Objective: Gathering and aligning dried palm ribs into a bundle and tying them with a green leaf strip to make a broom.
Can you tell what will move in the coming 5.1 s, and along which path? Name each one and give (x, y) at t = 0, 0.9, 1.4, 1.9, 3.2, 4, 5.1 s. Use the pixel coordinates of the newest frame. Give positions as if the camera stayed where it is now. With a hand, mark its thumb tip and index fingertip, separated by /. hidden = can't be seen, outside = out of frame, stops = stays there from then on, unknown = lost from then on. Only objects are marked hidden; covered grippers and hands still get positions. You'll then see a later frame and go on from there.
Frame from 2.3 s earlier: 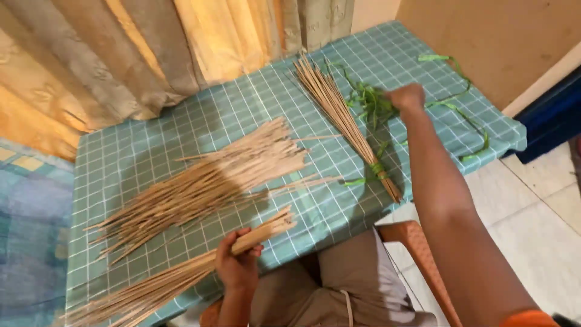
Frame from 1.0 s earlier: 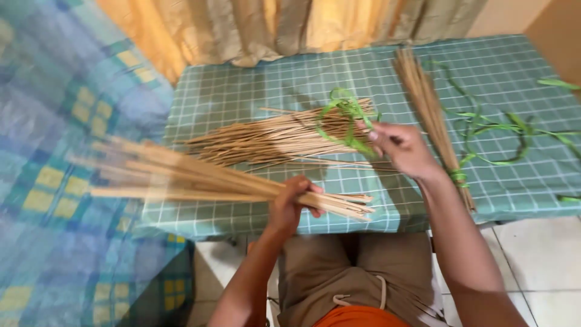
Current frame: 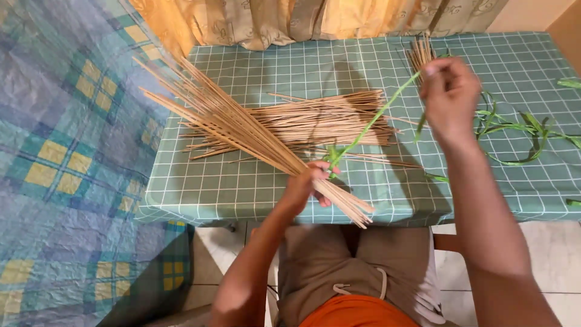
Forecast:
bundle of dried palm ribs: (259, 145) (221, 141) (203, 149) (204, 146) (277, 160) (249, 169) (254, 169)
green leaf strip: (370, 125) (321, 147) (313, 152) (353, 158) (362, 190) (384, 180) (353, 190)
left hand: (326, 176)/(337, 172) (298, 149)/(309, 147) (285, 156)/(299, 152) (287, 146)/(303, 144) (358, 202)/(368, 204) (326, 152)/(338, 157) (316, 144)/(319, 150)
right hand: (429, 67)/(425, 69) (401, 120)/(409, 96) (335, 158)/(331, 162) (414, 165)/(405, 159) (371, 111)/(346, 123) (413, 108)/(396, 112) (342, 170)/(349, 176)

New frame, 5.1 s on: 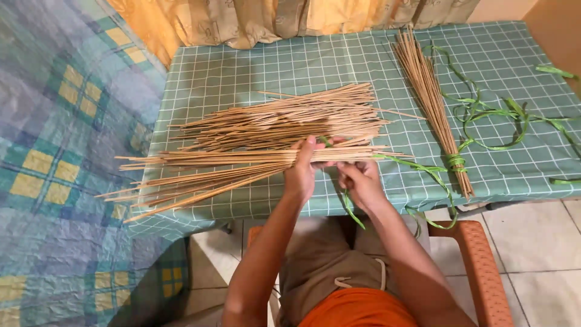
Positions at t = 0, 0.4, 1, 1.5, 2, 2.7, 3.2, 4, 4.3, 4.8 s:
bundle of dried palm ribs: (250, 166) (253, 175) (258, 181) (239, 174) (221, 164) (236, 148) (204, 142) (264, 135) (228, 124) (231, 133)
green leaf strip: (350, 182) (342, 186) (344, 184) (351, 190) (339, 162) (334, 174) (326, 163) (344, 140) (335, 125) (334, 132)
left hand: (310, 138)/(313, 144) (320, 149)/(322, 159) (335, 159)/(339, 160) (314, 148)/(311, 150) (322, 154)/(323, 155) (306, 148)/(315, 148) (299, 134)/(309, 131) (295, 121)/(317, 124) (292, 105)/(312, 111) (285, 110)/(306, 120)
right hand: (337, 163)/(345, 168) (358, 153)/(346, 151) (362, 143)/(349, 156) (336, 161)/(334, 179) (354, 151)/(348, 154) (345, 187)/(341, 189) (335, 184)/(335, 185) (358, 110)/(355, 110) (346, 153)/(343, 152) (343, 170)/(345, 170)

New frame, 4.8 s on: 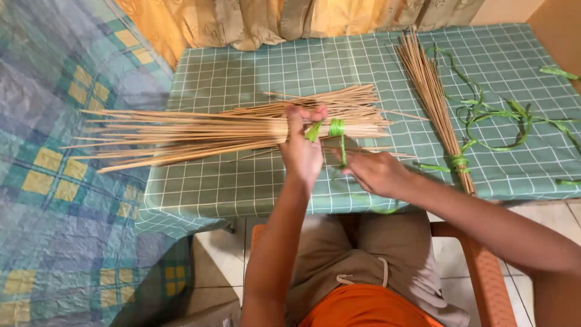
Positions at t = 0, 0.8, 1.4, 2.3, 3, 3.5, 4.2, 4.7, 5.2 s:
bundle of dried palm ribs: (236, 133) (231, 124) (232, 132) (267, 137) (242, 135) (237, 143) (252, 152) (252, 163) (268, 167)
green leaf strip: (337, 132) (342, 146) (340, 141) (350, 149) (342, 147) (363, 150) (355, 146) (342, 147) (353, 148)
left hand: (289, 110)/(309, 119) (306, 117)/(323, 131) (293, 113)/(313, 119) (304, 120)/(323, 129) (303, 124)/(324, 135) (340, 133)/(345, 138) (346, 155)/(337, 134) (335, 148)/(330, 136) (339, 151)/(332, 136)
right hand: (346, 169)/(347, 170) (359, 166)/(357, 163) (342, 178)/(348, 182) (362, 132)/(351, 142) (350, 147)/(346, 140) (356, 161)/(352, 151) (348, 161)/(349, 149) (384, 149)/(384, 151) (370, 124)/(365, 124)

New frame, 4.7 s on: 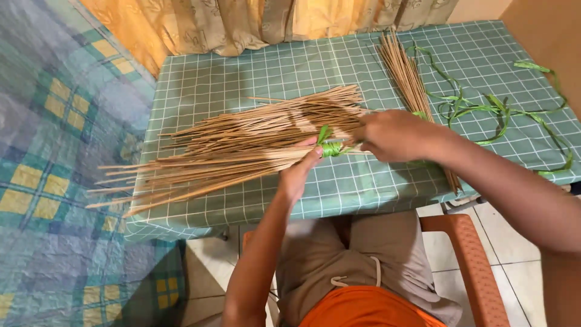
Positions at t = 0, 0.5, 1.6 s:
bundle of dried palm ribs: (241, 168) (256, 171) (233, 174)
right hand: (371, 147)/(371, 149) (356, 123)/(351, 123) (349, 158)/(356, 156)

